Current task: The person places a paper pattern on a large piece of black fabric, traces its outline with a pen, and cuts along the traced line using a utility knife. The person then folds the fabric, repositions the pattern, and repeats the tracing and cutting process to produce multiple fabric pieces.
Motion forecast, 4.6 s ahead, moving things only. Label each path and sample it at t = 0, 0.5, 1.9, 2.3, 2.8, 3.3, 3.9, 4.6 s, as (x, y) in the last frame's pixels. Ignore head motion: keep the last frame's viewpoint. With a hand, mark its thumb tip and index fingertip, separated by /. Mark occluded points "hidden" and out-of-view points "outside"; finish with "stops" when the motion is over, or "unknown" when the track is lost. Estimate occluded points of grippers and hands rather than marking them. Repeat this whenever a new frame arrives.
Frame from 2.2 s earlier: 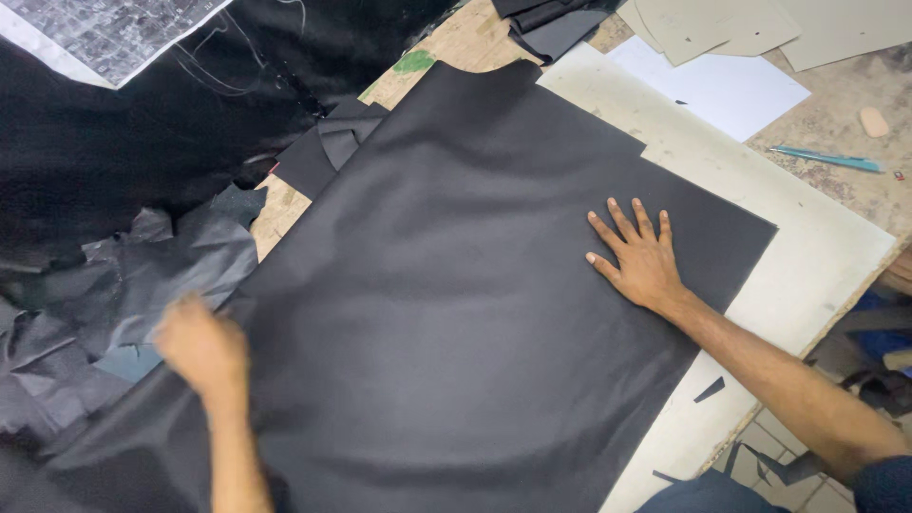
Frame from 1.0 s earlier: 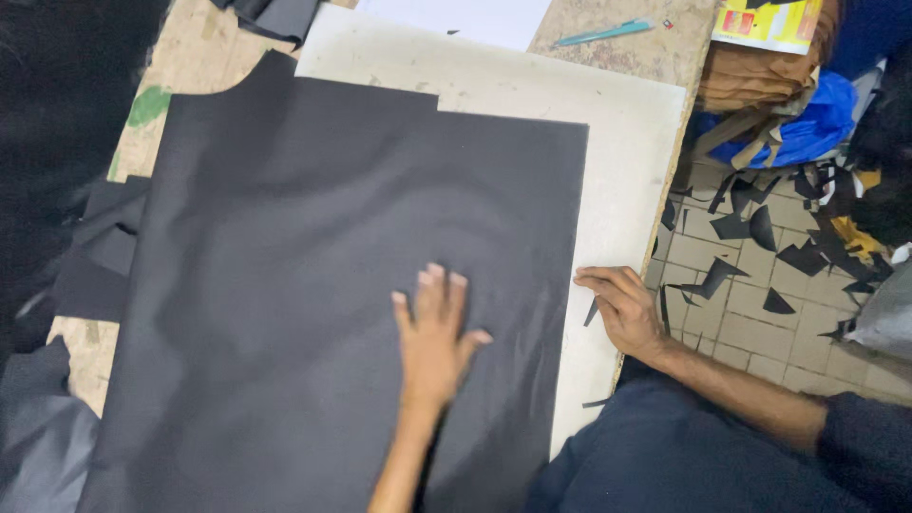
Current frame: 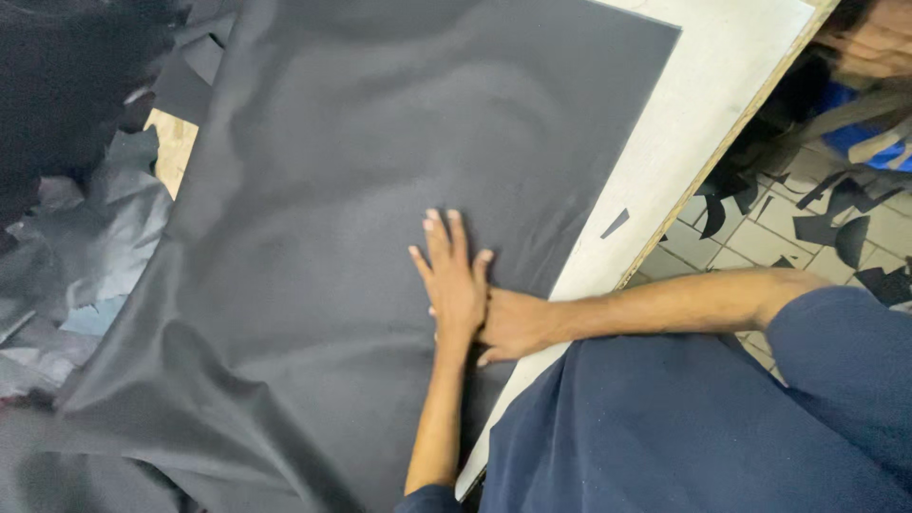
large black fabric sheet: (342, 242) (347, 249) outside outside outside outside outside outside
left hand: (485, 253)/(448, 216) (306, 402)/(271, 411) outside outside outside outside outside (510, 186)/(465, 205)
right hand: (477, 366)/(448, 337) (464, 409)/(421, 395) (665, 20)/(669, 3) (661, 22)/(667, 18) (666, 30)/(667, 25) (668, 40)/(669, 24) (665, 18)/(671, 9) (662, 13)/(668, 11)

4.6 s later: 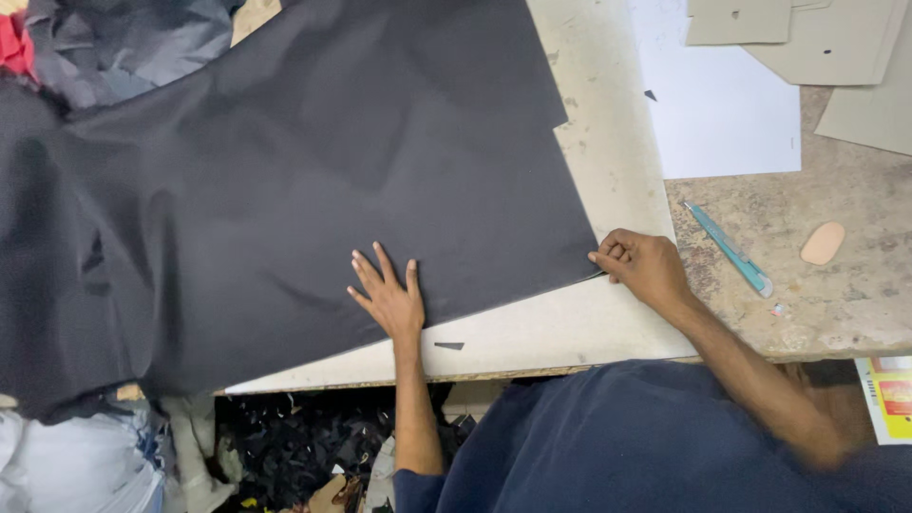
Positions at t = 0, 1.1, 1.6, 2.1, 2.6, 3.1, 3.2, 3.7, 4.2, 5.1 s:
large black fabric sheet: (299, 192) (329, 165) (298, 208) (265, 226) (229, 232) stops
yellow printed cardboard pattern: (881, 103) outside outside (738, 27) (437, 235) (432, 247) (433, 245) (451, 236) (446, 242) (444, 244)
left hand: (411, 263)/(373, 246) (488, 211)/(451, 182) (284, 323)/(253, 333) (280, 348)/(252, 344) (297, 345)/(283, 333) (363, 348)/(347, 330) (366, 347)/(353, 329) (376, 341)/(368, 326) stops
right hand: (594, 259)/(604, 261) outside unknown

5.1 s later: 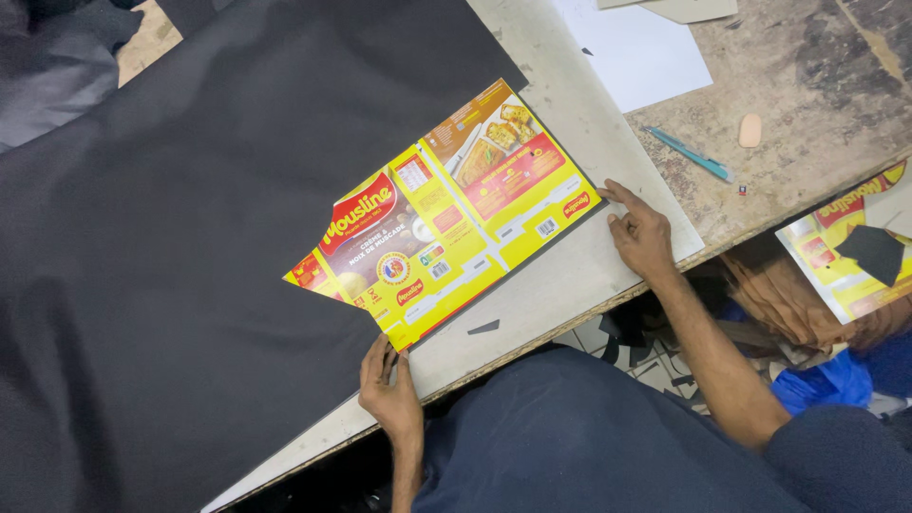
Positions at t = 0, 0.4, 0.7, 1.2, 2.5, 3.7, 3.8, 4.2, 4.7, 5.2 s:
yellow printed cardboard pattern: (447, 221) (444, 221) (445, 222) (446, 224) (453, 213) (459, 209) (461, 208) (460, 214) (462, 218) (459, 210)
teal utility knife: (688, 154) (688, 154) (688, 154) (688, 154) (688, 154) (688, 154) (688, 154) (688, 154) (684, 151) (692, 128)
left hand: (402, 352)/(384, 336) (402, 353)/(384, 336) (401, 353)/(383, 334) (401, 354)/(382, 336) (399, 355)/(392, 344) (413, 342)/(406, 341) (421, 332)/(408, 337) (463, 275)/(406, 232) (471, 271)/(399, 218) (434, 267)/(384, 225)
right hand: (612, 221)/(611, 179) (606, 226)/(612, 176) (607, 223)/(618, 169) (609, 218)/(620, 172) (601, 212)/(603, 187) (604, 210)/(600, 190) (604, 211)/(599, 190) (602, 212)/(599, 191) (682, 156)/(683, 138) (685, 125)/(683, 110)

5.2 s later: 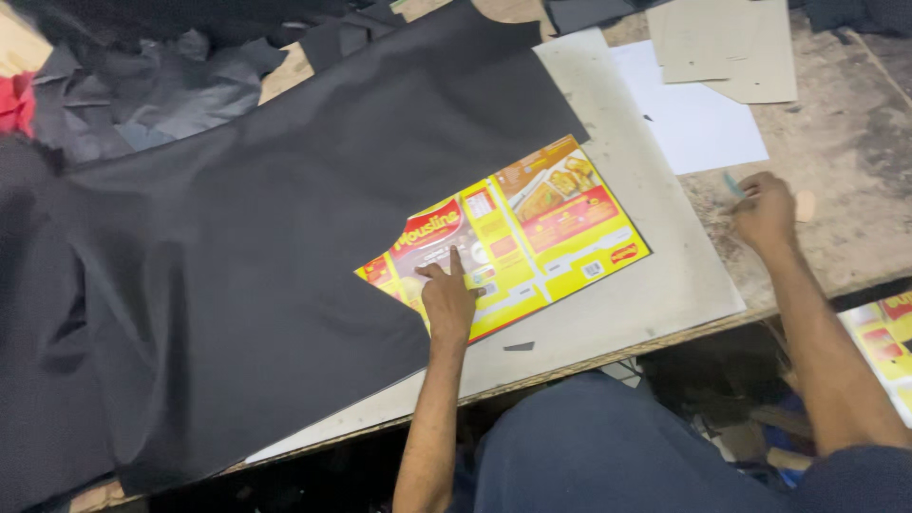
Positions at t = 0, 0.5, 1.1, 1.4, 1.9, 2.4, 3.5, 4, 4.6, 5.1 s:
yellow printed cardboard pattern: (513, 242) (508, 245) (511, 240) (513, 238) (517, 239) (511, 241) (515, 245) (496, 245) (490, 237) (479, 234)
teal utility knife: (744, 200) (469, 205) (450, 197) (462, 198) (661, 104) (592, 140) (639, 309) (418, 256) (416, 265) (455, 189)
left hand: (483, 289)/(446, 245) (467, 300)/(428, 242) (476, 285)/(434, 229) (480, 283)/(434, 224) (482, 284)/(435, 221) (482, 284)/(436, 223) (425, 274)/(429, 239) (422, 301)/(398, 271) (428, 315)/(399, 279) (428, 314)/(404, 272)
right hand: (735, 195)/(734, 182) (447, 219)/(430, 205) (420, 215)/(409, 206) (443, 214)/(428, 204) (626, 113)/(610, 109) (581, 133)/(579, 126) (623, 314)/(622, 295) (386, 265)/(374, 258) (387, 278)/(374, 266) (447, 221)/(426, 224)

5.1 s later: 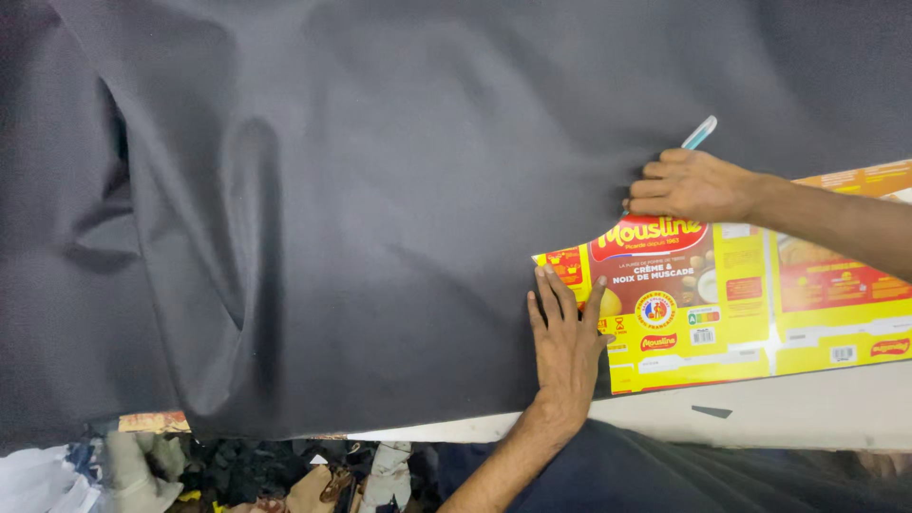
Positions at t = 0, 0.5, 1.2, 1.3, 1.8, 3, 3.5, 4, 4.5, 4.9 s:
yellow printed cardboard pattern: (748, 281) (758, 293) (756, 292) (758, 298) (754, 288) (744, 290) (735, 290) (743, 296) (734, 277) (727, 277)
teal utility knife: (673, 161) (675, 129) (640, 277) (614, 271) (575, 240) (634, 416) (668, 370) (814, 360) outside outside
left hand: (609, 337)/(597, 276) (610, 333)/(597, 274) (562, 244)/(568, 244) (559, 244)/(567, 244) (576, 228)/(609, 209) (595, 236)/(616, 241) (592, 254)/(605, 232) (605, 310)/(617, 242) (597, 278)/(588, 205) (623, 288)/(603, 215)
right hand: (661, 214)/(628, 206) (656, 193)/(641, 182) (651, 323)/(635, 295) (611, 316)/(602, 292) (549, 278)/(545, 259) (617, 444)/(617, 413) (647, 410)/(624, 395) (779, 404)/(756, 374) outside (857, 303)/(911, 260)

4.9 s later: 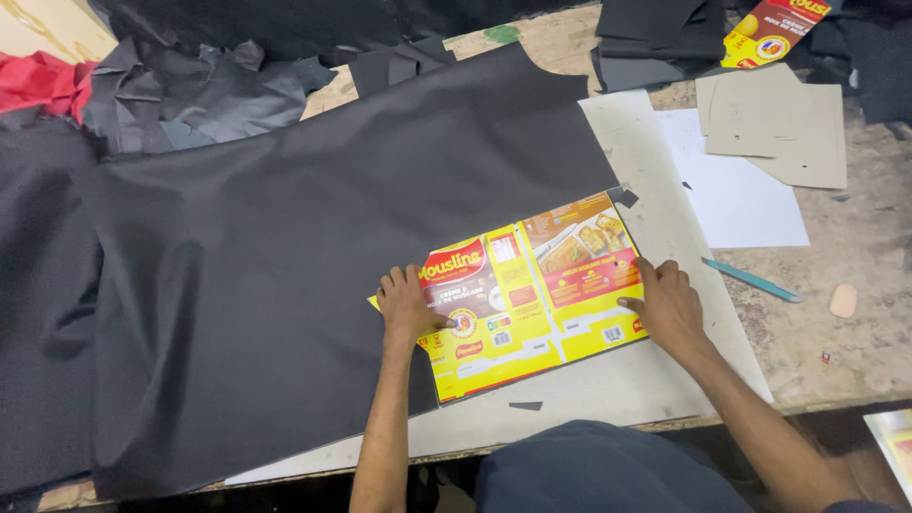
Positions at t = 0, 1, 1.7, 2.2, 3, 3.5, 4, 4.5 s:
yellow printed cardboard pattern: (520, 299) (376, 208) (381, 206) (381, 206) (378, 220) (382, 213) (671, 202) (784, 104)
black fabric panel: hidden (512, 308) (660, 309) (549, 323) outside (667, 8) stops
left hand: (451, 324)/(416, 269) (320, 239)/(301, 240) (323, 241)/(301, 237) (323, 246)/(302, 242) (323, 246)/(300, 244) (329, 240)/(322, 237) (580, 324)/(564, 296) (250, 445)/(258, 455)
right hand: (624, 302)/(643, 261) (619, 289)/(638, 275) (758, 260)/(767, 247) (603, 316)/(614, 311) outside (602, 89)/(605, 57) (721, 274)/(740, 253) (715, 181)/(726, 169)

